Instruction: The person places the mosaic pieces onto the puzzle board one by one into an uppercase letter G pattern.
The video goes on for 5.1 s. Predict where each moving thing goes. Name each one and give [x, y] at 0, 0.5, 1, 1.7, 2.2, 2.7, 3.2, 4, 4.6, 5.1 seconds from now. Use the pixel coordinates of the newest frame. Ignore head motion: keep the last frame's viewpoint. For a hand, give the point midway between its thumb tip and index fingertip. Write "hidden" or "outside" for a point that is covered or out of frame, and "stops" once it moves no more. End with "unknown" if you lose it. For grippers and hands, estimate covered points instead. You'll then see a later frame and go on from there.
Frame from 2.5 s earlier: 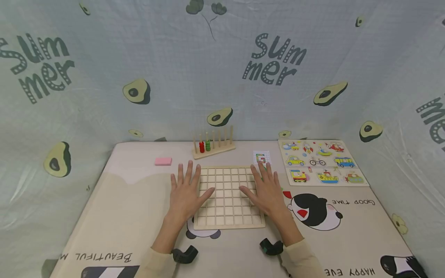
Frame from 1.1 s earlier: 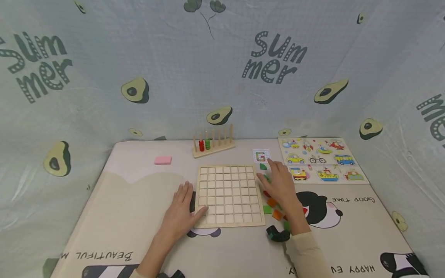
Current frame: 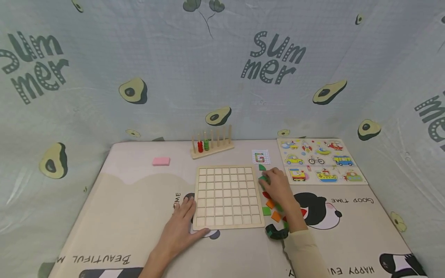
dark green quarter-circle tile: [265, 179] [264, 179] [264, 179] [264, 180] [264, 180] [259, 172] [243, 171] [221, 176] [212, 179] [210, 179]
right hand: [258, 177] [257, 179] [258, 180] [256, 180] [257, 178] [252, 172] [237, 171] [218, 173] [209, 175] [208, 177]

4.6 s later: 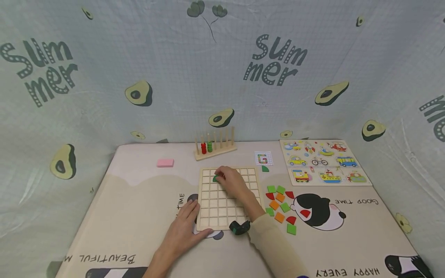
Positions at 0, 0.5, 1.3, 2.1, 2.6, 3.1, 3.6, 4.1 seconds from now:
right hand: [213, 176] [211, 177] [212, 177] [218, 177] [229, 178] [236, 179] [247, 176] [259, 176]

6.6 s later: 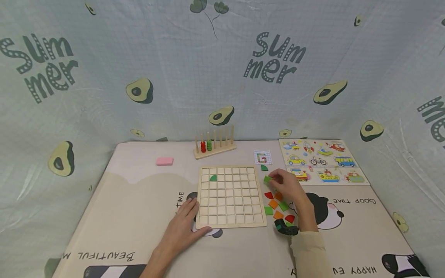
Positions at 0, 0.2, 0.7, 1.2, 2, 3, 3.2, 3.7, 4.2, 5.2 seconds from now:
light green square tile: [268, 180] [264, 179] [248, 178] [236, 178] [223, 177] stops
right hand: [266, 180] [262, 179] [246, 177] [234, 177] [221, 176] [218, 176] [218, 176] [218, 176] [223, 176] [255, 176]

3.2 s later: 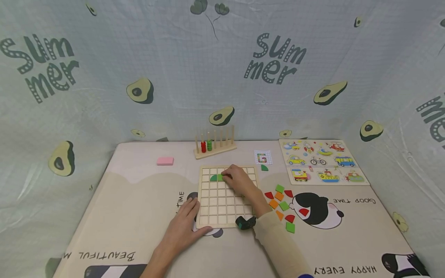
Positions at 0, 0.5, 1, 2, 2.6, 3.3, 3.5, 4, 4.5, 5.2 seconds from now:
orange square tile: [280, 196] [280, 196] [280, 196] hidden hidden [279, 196] [279, 195] [279, 196] [278, 195] [272, 187]
right hand: [218, 176] [219, 176] [224, 176] [255, 176] [270, 187] [277, 197] [276, 197] [276, 197] [275, 195] [270, 187]

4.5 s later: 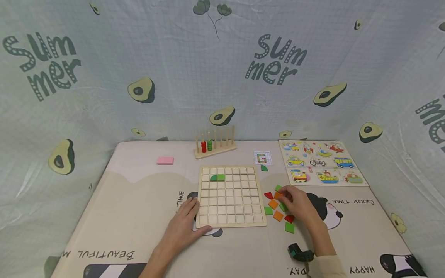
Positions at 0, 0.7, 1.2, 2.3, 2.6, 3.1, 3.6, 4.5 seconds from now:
orange square tile: [277, 195] [272, 187] [264, 181] [242, 176] [236, 176] [231, 177] stops
right hand: [275, 196] [269, 188] [262, 182] [240, 175] [235, 175] [229, 174] [226, 175] [226, 175]

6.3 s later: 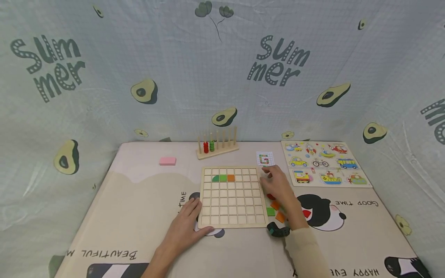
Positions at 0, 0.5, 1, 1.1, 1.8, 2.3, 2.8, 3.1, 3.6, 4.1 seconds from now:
dark green quarter-circle tile: [267, 169] [267, 169] [267, 168] [267, 168] [266, 169] [261, 168] [255, 170] [250, 172] [242, 176] [238, 178]
right hand: [258, 173] [262, 168] [262, 168] [262, 169] [262, 171] [259, 169] [254, 169] [249, 171] [240, 174] [236, 176]

